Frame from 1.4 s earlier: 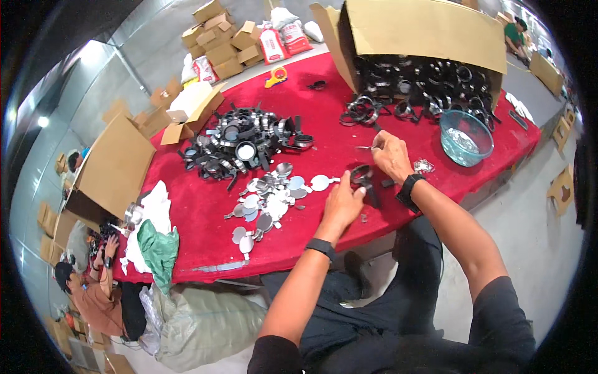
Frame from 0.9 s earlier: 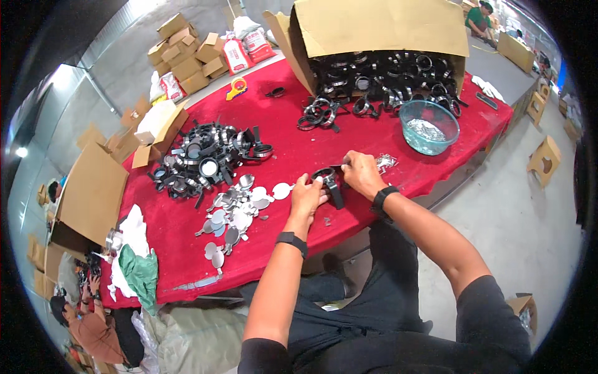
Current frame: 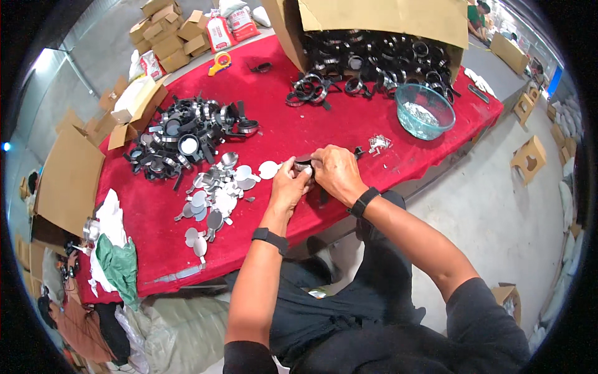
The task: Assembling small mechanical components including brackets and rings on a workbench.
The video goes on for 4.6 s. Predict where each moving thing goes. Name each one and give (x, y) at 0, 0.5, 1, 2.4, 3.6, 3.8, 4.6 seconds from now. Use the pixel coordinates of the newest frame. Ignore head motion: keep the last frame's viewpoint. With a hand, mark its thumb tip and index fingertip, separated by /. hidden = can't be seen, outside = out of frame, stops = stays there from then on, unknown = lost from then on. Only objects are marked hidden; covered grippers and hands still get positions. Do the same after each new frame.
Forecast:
left hand: (310, 168)/(298, 157) (309, 168)/(303, 157) (306, 168)/(296, 157) (307, 172)/(299, 156) (286, 159)/(284, 153) (297, 157)/(302, 157) (300, 161)/(301, 152)
right hand: (315, 160)/(316, 157) (318, 165)/(317, 161) (318, 168)/(320, 167) (317, 172)/(320, 169) (317, 163)/(315, 151) (315, 166)/(313, 149) (313, 156)/(307, 150)

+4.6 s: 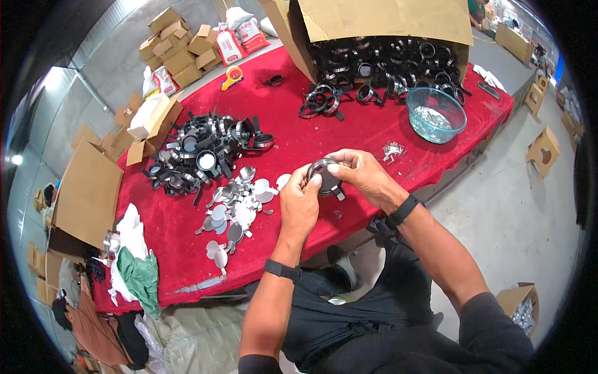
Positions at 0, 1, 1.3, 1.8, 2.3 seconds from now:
round metal lid with tab: (326, 180) (322, 168) stops
left hand: (316, 174)/(317, 166) (322, 181)/(303, 158) (335, 200)/(322, 168) stops
right hand: (329, 169)/(323, 163) (327, 163)/(323, 166) (321, 167)/(321, 170) (402, 142)/(401, 140) (388, 143)/(387, 139)

